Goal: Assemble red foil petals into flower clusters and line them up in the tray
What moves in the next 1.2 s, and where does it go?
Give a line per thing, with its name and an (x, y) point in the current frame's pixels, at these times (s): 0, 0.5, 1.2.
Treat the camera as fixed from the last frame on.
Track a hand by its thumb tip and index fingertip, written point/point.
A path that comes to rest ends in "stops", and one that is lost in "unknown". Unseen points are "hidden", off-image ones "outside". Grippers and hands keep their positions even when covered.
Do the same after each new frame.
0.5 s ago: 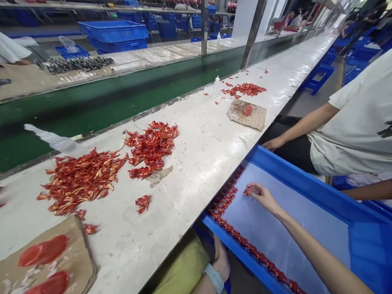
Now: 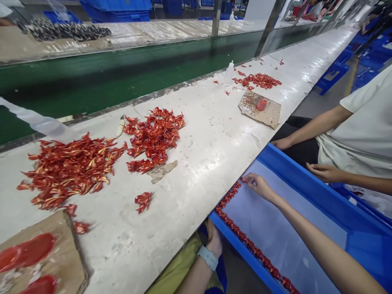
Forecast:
red foil flower cluster: (241, 180) (243, 184) (252, 184)
right hand: (241, 181)/(240, 177) (241, 185)/(241, 180) (252, 183)/(249, 180)

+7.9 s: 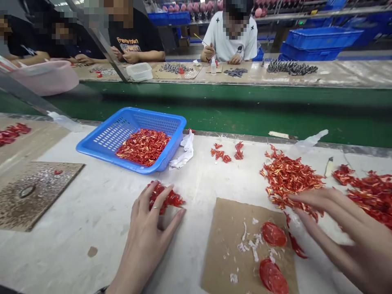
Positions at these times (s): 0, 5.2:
bunch of red foil flowers: (165, 198) outside

